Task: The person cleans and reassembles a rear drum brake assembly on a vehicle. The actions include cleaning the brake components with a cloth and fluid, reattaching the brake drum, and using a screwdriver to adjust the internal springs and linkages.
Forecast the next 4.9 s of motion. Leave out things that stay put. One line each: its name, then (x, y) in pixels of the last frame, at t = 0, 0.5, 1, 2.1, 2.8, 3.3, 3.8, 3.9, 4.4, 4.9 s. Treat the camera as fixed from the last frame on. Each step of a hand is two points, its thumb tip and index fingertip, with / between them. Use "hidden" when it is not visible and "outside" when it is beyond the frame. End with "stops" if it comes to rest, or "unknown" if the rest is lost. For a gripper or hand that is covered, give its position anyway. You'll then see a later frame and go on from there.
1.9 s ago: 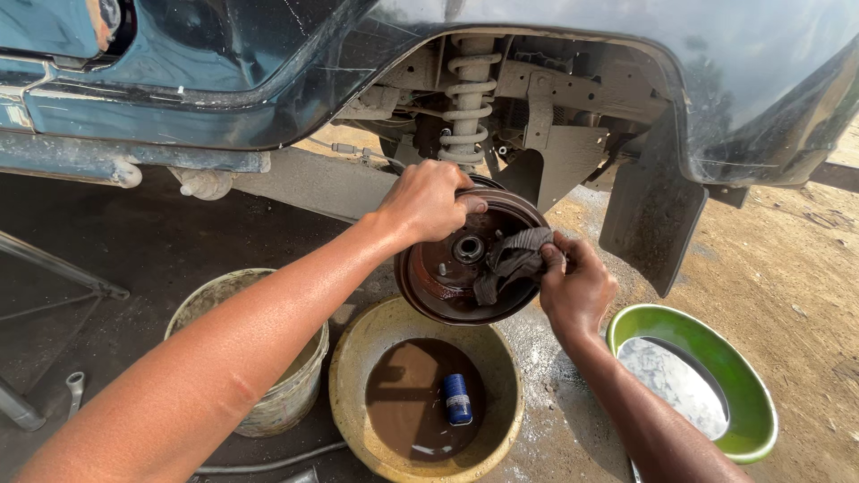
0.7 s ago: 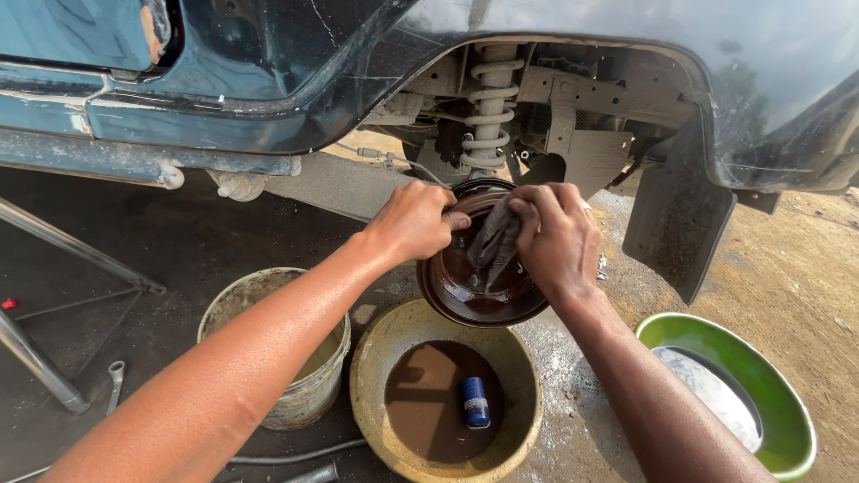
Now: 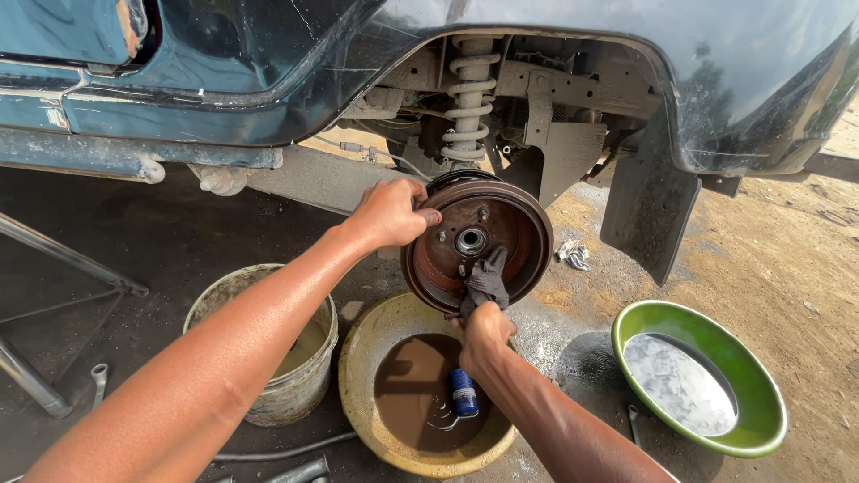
rusty brake drum: (476, 248) (472, 248) (478, 251) (468, 247) (468, 247) (470, 255) (473, 248) (472, 246) (475, 254) (502, 276)
dark wet rag: (486, 282) (480, 291) (523, 261) (505, 250) (498, 227) (552, 280) (559, 303) (557, 305) (574, 311) (606, 344)
left hand: (439, 222)/(419, 213) (436, 219)/(419, 208) (426, 238)/(410, 219) (468, 196)/(455, 179) (453, 205)/(451, 199) (477, 221)/(454, 198) (433, 233)/(422, 213) (429, 230)/(416, 211) (430, 241)/(414, 221) (444, 293)/(433, 272)
right hand: (477, 311)/(486, 323) (492, 319)/(468, 321) (553, 240)/(554, 247) (512, 185)/(515, 181) (495, 176)/(501, 170) (586, 225)/(577, 227) (517, 263)/(545, 244) (519, 261)/(543, 242) (528, 257)/(550, 224) (555, 304)/(585, 278)

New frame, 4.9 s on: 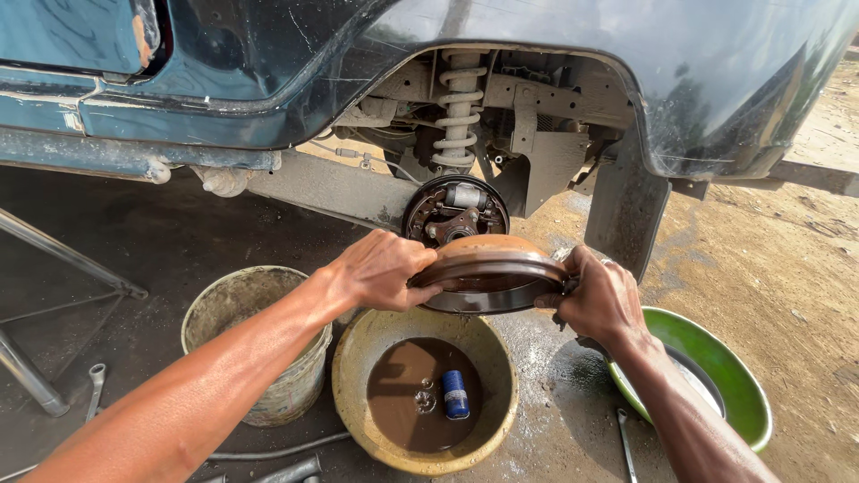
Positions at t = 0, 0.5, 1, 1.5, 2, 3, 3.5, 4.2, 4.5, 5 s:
rusty brake drum: (487, 274) (492, 273) (480, 286) (490, 315) (476, 242) (452, 246) (451, 235) (451, 231) (451, 230) (470, 225)
dark wet rag: (585, 338) (589, 340) (543, 259) (561, 286) (578, 310) (522, 323) (512, 297) (498, 287) (504, 303) (442, 393)
left hand: (432, 290)/(421, 271) (434, 287)/(420, 267) (427, 343)/(414, 320) (425, 253)/(458, 265) (430, 171)/(440, 206) (406, 189)/(408, 219) (421, 187)/(410, 191) (412, 190)/(409, 197) (417, 186)/(399, 189) (461, 221)/(431, 192)
right hand: (538, 301)/(566, 276) (543, 303)/(572, 281) (537, 252)/(531, 238) (511, 260)/(509, 241) (547, 251)/(547, 191) (480, 260)/(514, 230) (477, 233)/(496, 188) (471, 219)/(488, 196) (517, 229)/(525, 239) (459, 353)/(460, 352)

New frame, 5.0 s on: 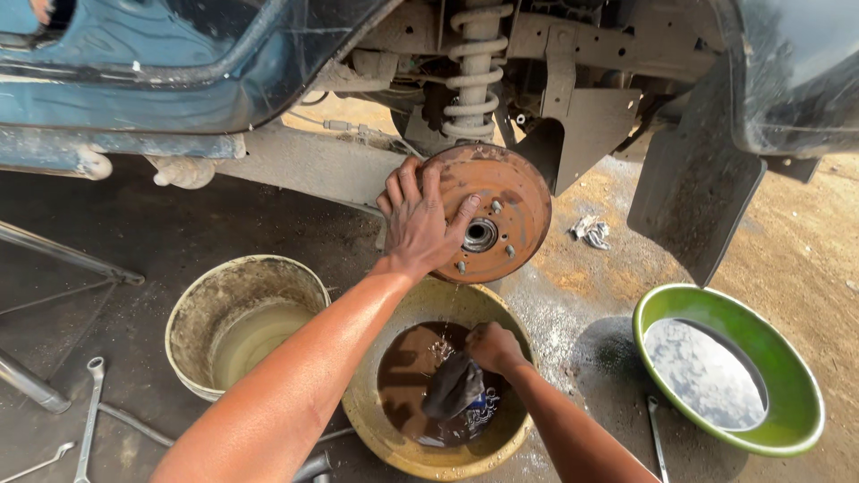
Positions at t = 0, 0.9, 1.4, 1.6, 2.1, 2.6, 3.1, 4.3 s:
rusty brake drum: (481, 216) (481, 216) (481, 216) (481, 216) (481, 216) (459, 225) (466, 222) (459, 226)
dark wet rag: (454, 386) (440, 423) (444, 414) (459, 393) (528, 265) (466, 164) (492, 180) (494, 161)
left hand: (473, 201)/(437, 166) (483, 206)/(448, 164) (483, 200)/(447, 158) (484, 197)/(446, 159) (479, 208)/(438, 170) (440, 203)/(429, 188) (443, 197)/(426, 186) (448, 220)/(430, 186)
right hand: (473, 343)/(473, 341) (462, 415)/(443, 397) (457, 405)/(456, 409) (470, 379)/(460, 374) (542, 242)/(536, 247) (449, 201)/(453, 164) (483, 210)/(498, 173) (489, 210)/(493, 178)

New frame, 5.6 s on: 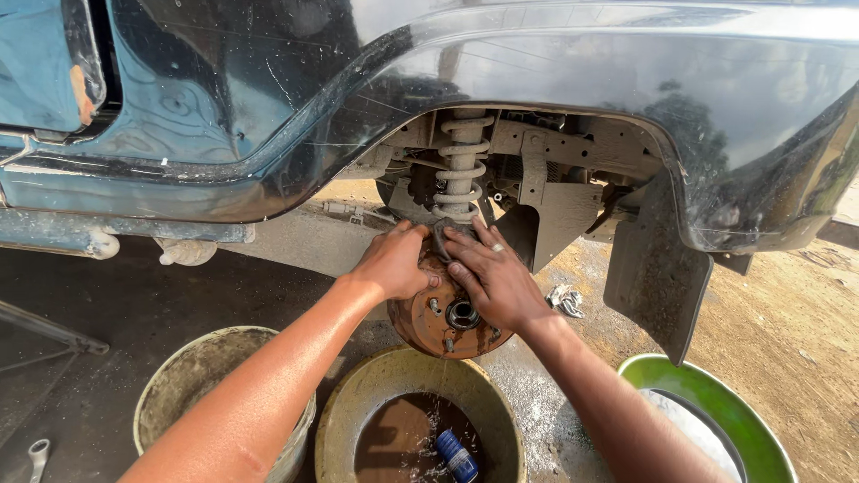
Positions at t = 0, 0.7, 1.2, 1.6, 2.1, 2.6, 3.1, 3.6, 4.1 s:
dark wet rag: (448, 236) (390, 270) (477, 241) (432, 251) (440, 239) (449, 237) (472, 243) (448, 243) (410, 265)
left hand: (439, 287)/(422, 235) (393, 388)/(369, 371) (413, 286)/(389, 271) (422, 286)/(398, 273) (420, 285)/(399, 270) (416, 313)/(393, 299) (420, 287)/(402, 252) (415, 289)/(396, 263) (405, 302)/(392, 271)
right hand: (452, 267)/(448, 243) (406, 294)/(393, 282) (477, 272)/(475, 239) (431, 287)/(422, 256) (435, 275)/(426, 246) (438, 266)/(431, 238) (465, 272)/(475, 235) (447, 274)/(441, 242) (391, 301)/(388, 274)

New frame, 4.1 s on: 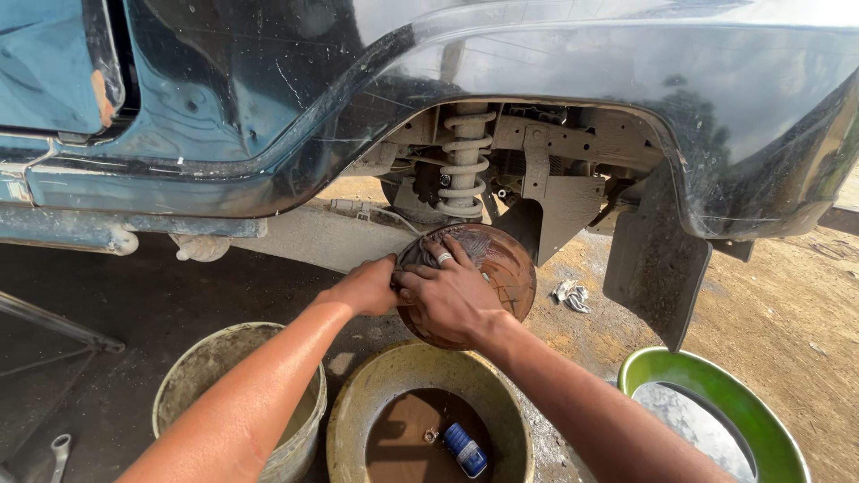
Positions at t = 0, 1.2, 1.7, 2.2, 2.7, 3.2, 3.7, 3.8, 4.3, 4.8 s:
dark wet rag: (416, 262) (484, 248) (495, 257) (483, 245) (459, 250) (494, 259) (453, 247) (487, 256) (508, 268) (486, 292)
left hand: (412, 298)/(398, 269) (430, 284)/(406, 253) (427, 296)/(398, 269) (424, 306)/(404, 293) (432, 313)/(395, 289) (445, 292)/(402, 257) (444, 297)/(403, 265) stops
right hand: (398, 297)/(395, 270) (472, 268)/(476, 234) (485, 270)/(494, 238) (475, 263)/(492, 227) (456, 267)/(462, 229) (499, 259)/(532, 250) (484, 270)/(476, 238) (508, 260)/(509, 254) (520, 283)/(516, 259) (479, 294)/(521, 286)

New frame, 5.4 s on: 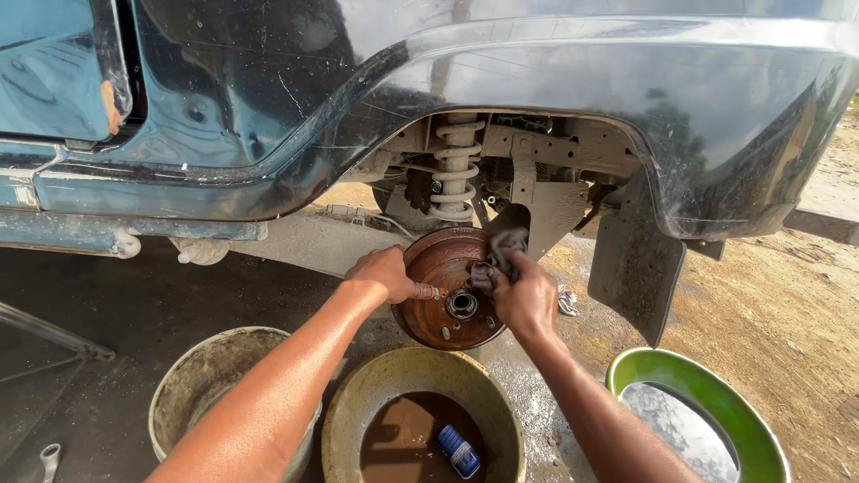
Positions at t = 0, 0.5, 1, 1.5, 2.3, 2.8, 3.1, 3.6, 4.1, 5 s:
rusty brake drum: (455, 290) (455, 290) (458, 285) (462, 286) (481, 285) stops
dark wet rag: (498, 262) (445, 283) (449, 302) (445, 309) (477, 452) outside (440, 479) (450, 450) (490, 237) (445, 262)
left hand: (437, 300)/(400, 267) (427, 297)/(398, 273) (424, 304)/(394, 285) (426, 307)/(395, 288) (449, 337)/(434, 227) (453, 337)/(486, 264) (455, 333)/(488, 265) (460, 333)/(493, 260) (463, 336)/(482, 257) (439, 272)/(434, 224)
right hand: (504, 286)/(507, 253) (450, 292)/(449, 269) (467, 333)/(452, 303) (467, 341)/(456, 311) (499, 436)/(480, 432) outside/(428, 477) outside (466, 443)/(450, 442) (512, 242)/(493, 224) (444, 280)/(450, 247)

